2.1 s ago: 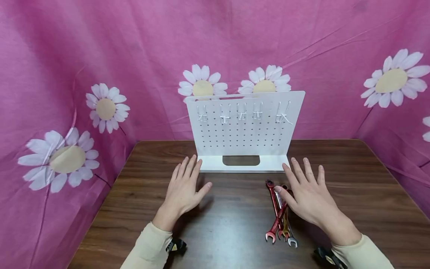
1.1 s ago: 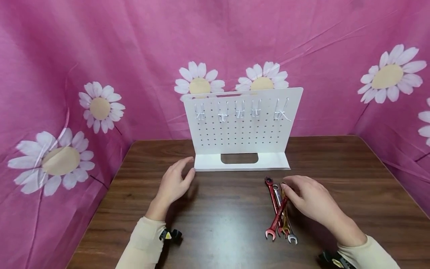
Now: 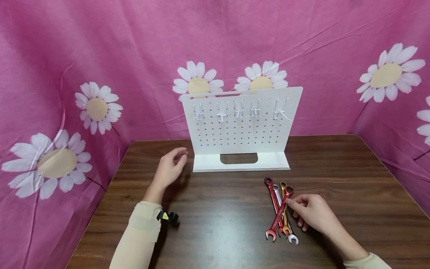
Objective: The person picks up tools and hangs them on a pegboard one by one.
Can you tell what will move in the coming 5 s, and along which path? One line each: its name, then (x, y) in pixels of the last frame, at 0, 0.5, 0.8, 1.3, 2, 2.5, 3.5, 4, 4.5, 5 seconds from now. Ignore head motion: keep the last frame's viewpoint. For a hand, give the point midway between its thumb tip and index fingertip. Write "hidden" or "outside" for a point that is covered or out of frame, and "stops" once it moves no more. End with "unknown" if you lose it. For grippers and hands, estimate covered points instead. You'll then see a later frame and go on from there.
red combination wrench: (280, 214) (279, 214) (282, 213) (282, 209) (279, 206) (274, 195) (255, 178) (243, 171) (232, 167) (220, 160)
left hand: (189, 154) (189, 143) (191, 141) (195, 138) stops
right hand: (294, 209) (288, 208) (290, 208) (290, 201) (286, 195) (281, 188) (260, 167) (246, 163) (234, 158) (222, 151)

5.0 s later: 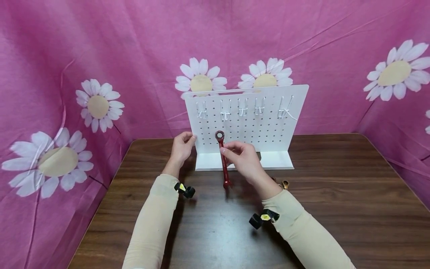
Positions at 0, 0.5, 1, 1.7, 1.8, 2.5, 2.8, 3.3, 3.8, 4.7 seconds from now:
red combination wrench: (224, 160) (213, 152) (206, 146) (203, 143) (203, 143) (203, 133) stops
right hand: (225, 150) (213, 142) (206, 135) (203, 131) (204, 131) (206, 126) (207, 125) (213, 127) (217, 133) (232, 142)

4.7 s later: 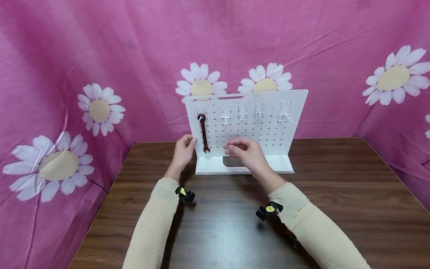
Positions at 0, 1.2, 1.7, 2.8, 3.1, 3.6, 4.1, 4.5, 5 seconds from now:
gold combination wrench: (285, 193) (285, 193) (285, 193) (285, 193) (285, 193) (285, 193) (290, 212) (293, 211) (295, 205)
right hand: (232, 145) (251, 157) (265, 165) (292, 189) (295, 199) (296, 209) (294, 213) (297, 213) (297, 203)

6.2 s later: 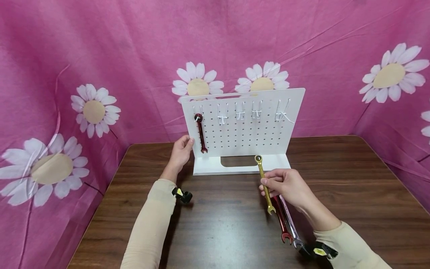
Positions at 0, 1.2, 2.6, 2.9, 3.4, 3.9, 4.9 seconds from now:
gold combination wrench: (265, 185) (235, 157) (227, 151) (227, 147) (224, 139) (224, 133) (223, 132)
right hand: (266, 182) (238, 156) (230, 149) (229, 144) (227, 135) (230, 134) (244, 147)

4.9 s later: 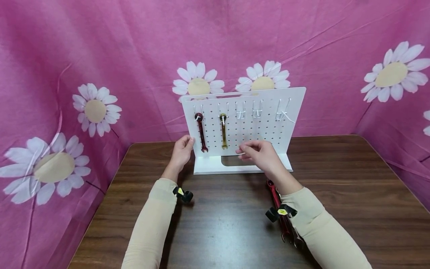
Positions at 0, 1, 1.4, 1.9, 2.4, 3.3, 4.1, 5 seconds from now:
red combination wrench: (279, 209) (279, 209) (279, 209) (279, 209) (279, 211) (279, 211) (277, 193) (267, 173)
right hand: (245, 147) (271, 170) (276, 180) (282, 194) (281, 207) (281, 209) (278, 191) (269, 172)

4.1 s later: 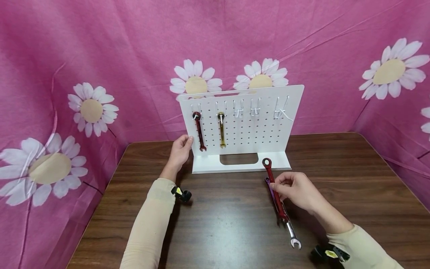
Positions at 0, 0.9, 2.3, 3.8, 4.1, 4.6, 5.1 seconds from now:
red combination wrench: (275, 191) (265, 172) (245, 147) (241, 136) (240, 132) stops
right hand: (277, 189) (268, 170) (249, 146) (244, 133) (244, 130) (249, 131) (255, 139)

